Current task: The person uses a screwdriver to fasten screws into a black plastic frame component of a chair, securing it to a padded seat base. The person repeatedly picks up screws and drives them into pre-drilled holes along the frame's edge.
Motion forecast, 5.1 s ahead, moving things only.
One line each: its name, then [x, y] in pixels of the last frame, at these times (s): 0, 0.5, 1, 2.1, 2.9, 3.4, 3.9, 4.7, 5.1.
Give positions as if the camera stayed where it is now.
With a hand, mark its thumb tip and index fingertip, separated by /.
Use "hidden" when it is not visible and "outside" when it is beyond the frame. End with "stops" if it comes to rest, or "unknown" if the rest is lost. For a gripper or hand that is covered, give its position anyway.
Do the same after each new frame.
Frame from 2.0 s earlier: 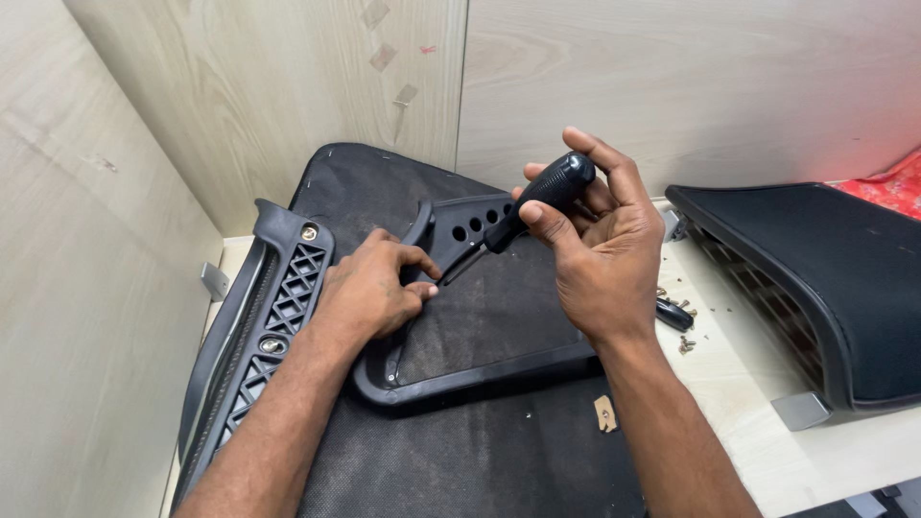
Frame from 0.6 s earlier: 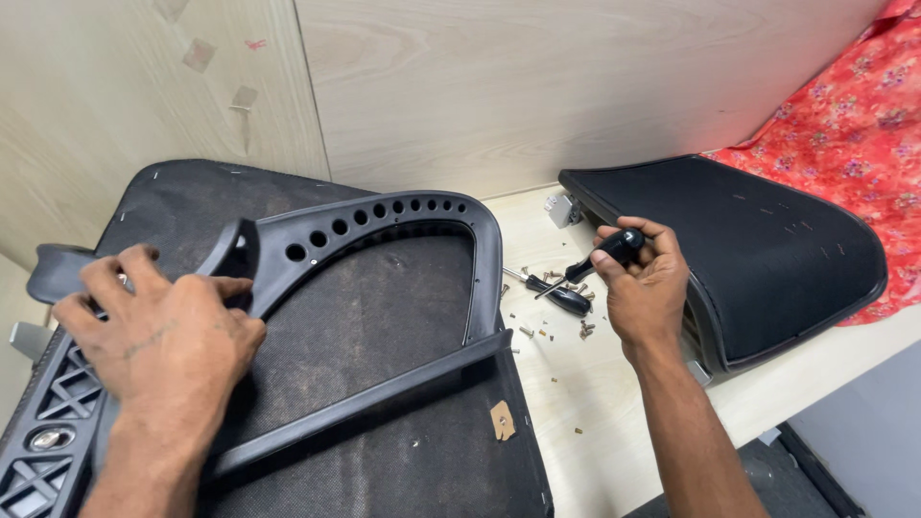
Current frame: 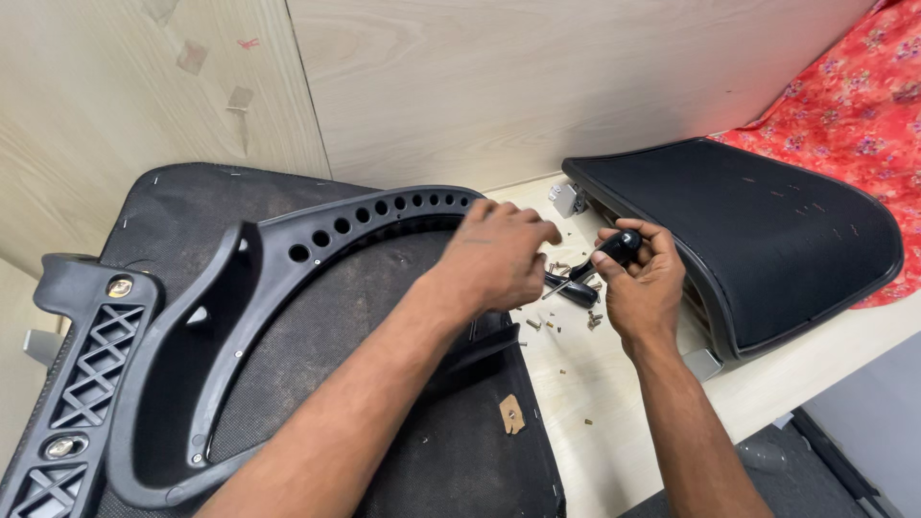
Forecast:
large black-handled screwdriver: [602, 259] [595, 266] [613, 246] [470, 228] [459, 228] [439, 217] [433, 211] [405, 211] [380, 209]
small screw: hidden hidden hidden [377, 280] [370, 293] [370, 291] [356, 297] [330, 307] [266, 319]
left hand: [536, 263]/[549, 241] [536, 309]/[532, 311] [527, 291]/[534, 255] [379, 300]/[382, 289] [382, 310]/[369, 306] [382, 306]/[371, 303] [382, 311]/[368, 307] [348, 324]/[333, 264] [230, 306]/[260, 243]
right hand: [594, 257]/[617, 225] [585, 267]/[605, 238] [599, 249]/[622, 217] [491, 203]/[521, 161] [467, 204]/[498, 160] [432, 217]/[503, 112] [406, 214]/[473, 108] [396, 217]/[450, 119] [368, 214]/[426, 117]

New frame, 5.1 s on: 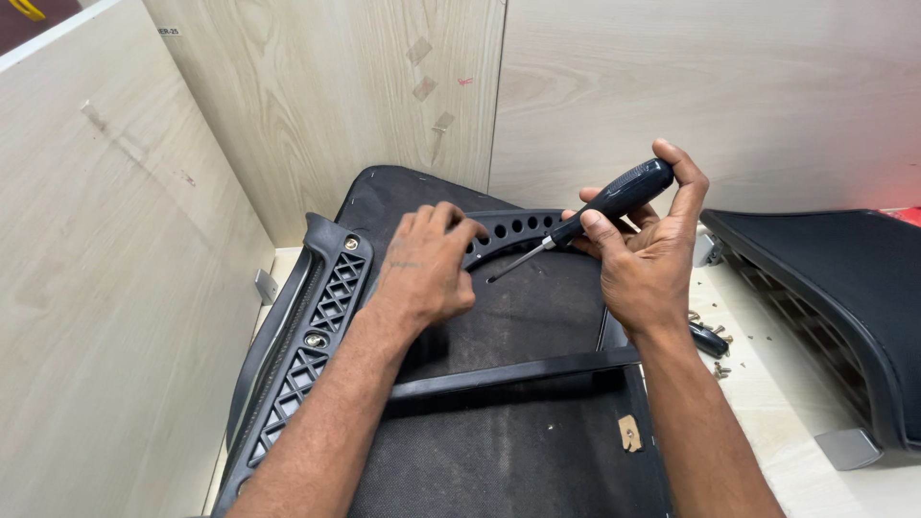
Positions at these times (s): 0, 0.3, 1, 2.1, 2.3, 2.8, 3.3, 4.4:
large black-handled screwdriver: [599, 210] [587, 209] [596, 211] [609, 220] [617, 222] [623, 221] [614, 220] [573, 219]
black plastic armrest frame with holes: [498, 235] [499, 236] [475, 247] [477, 253] [479, 253] [474, 259] [474, 263] [447, 274]
small screw: [491, 281] [485, 269] [490, 259] [510, 273] [514, 273] [517, 272] [512, 269] [471, 278]
left hand: [449, 271]/[477, 229] [442, 277]/[453, 217] [412, 294]/[414, 233] [505, 292]/[490, 227] [479, 286]/[493, 224] [471, 300]/[482, 236] [472, 297]/[477, 236] [444, 314]/[436, 249]
right hand: [587, 213]/[657, 144] [574, 216]/[646, 152] [587, 218]/[658, 160] [595, 228]/[661, 169] [603, 229]/[672, 170] [610, 229]/[679, 171] [603, 224]/[673, 166] [566, 222]/[629, 158]

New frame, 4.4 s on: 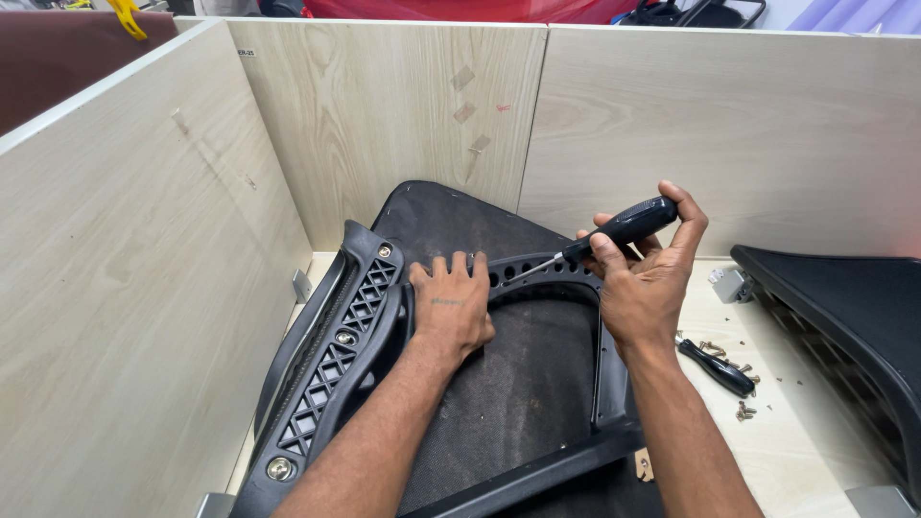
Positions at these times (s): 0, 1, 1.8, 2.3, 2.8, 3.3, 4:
large black-handled screwdriver: [604, 236] [628, 241] [627, 243] [626, 247] [628, 244] [639, 242] [646, 245]
black plastic armrest frame with holes: [481, 282] [503, 276] stops
small screw: [505, 283] [536, 281] [533, 277] [532, 281] [534, 279] stops
left hand: [475, 319]/[473, 257] [510, 291]/[510, 250] [514, 295]/[512, 254] [513, 296]/[512, 256] [533, 301]/[515, 256] [534, 280]/[525, 273] [537, 283]/[519, 281]
right hand: [597, 239]/[661, 184] [612, 246]/[677, 197] [616, 248]/[681, 202] [615, 252]/[679, 205] [616, 248]/[682, 203] [632, 241]/[709, 203] [645, 244]/[718, 206]

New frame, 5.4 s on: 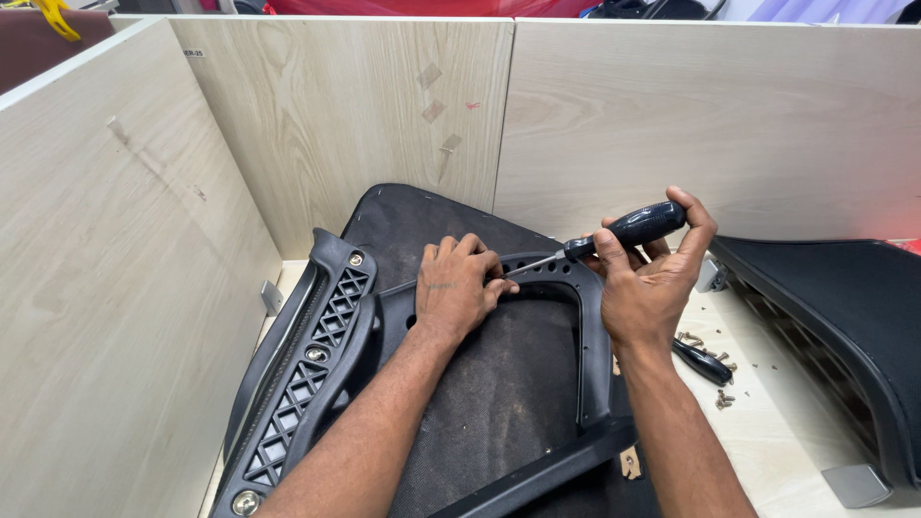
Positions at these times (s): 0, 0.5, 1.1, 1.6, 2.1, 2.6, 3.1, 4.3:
right hand: [597, 234]/[670, 190] [603, 237]/[670, 187] [607, 235]/[674, 187] [600, 231]/[671, 185] [601, 229]/[675, 180] [597, 231]/[664, 183] [597, 233]/[664, 184] [595, 230]/[661, 171]

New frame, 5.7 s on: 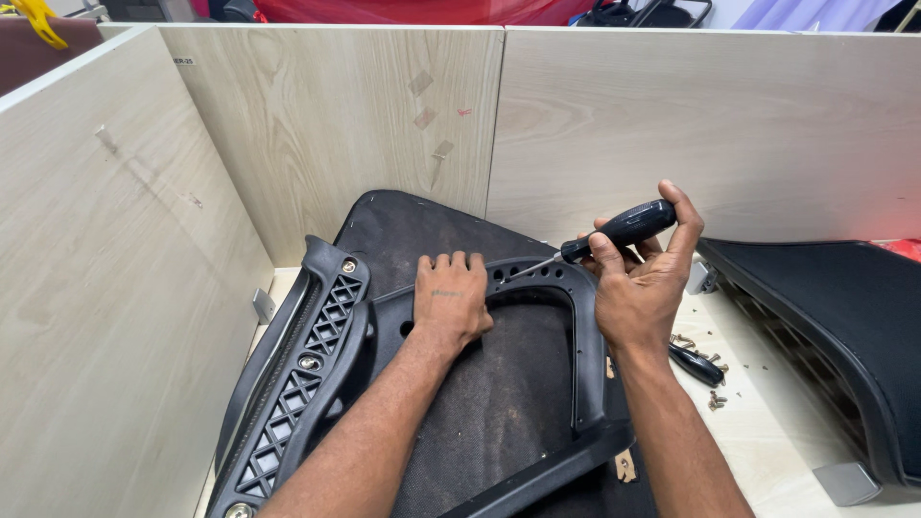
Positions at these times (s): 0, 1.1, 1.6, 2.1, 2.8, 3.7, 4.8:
large black-handled screwdriver: [604, 237] [582, 246] [571, 246] [568, 245] [570, 253] [562, 247] [560, 244]
right hand: [592, 238]/[660, 184] [568, 247]/[626, 194] [586, 249]/[627, 189] [572, 248]/[607, 216] [566, 250]/[608, 221] [575, 257]/[600, 205] [560, 249]/[587, 209]

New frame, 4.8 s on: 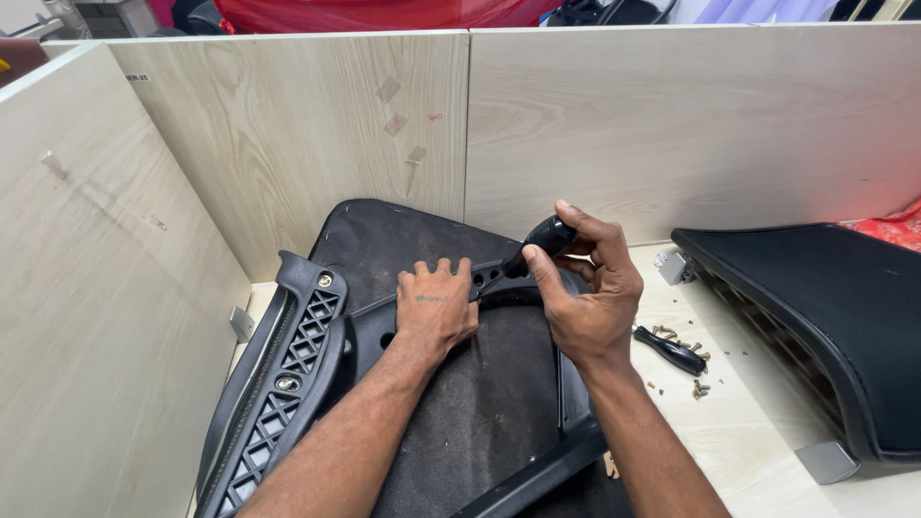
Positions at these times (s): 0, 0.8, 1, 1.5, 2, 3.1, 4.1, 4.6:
right hand: [532, 253]/[558, 212] [549, 256]/[571, 202] [544, 257]/[572, 208] [559, 250]/[581, 194] [551, 239]/[580, 201] [540, 247]/[566, 193] [536, 250]/[566, 201] [565, 249]/[590, 193]

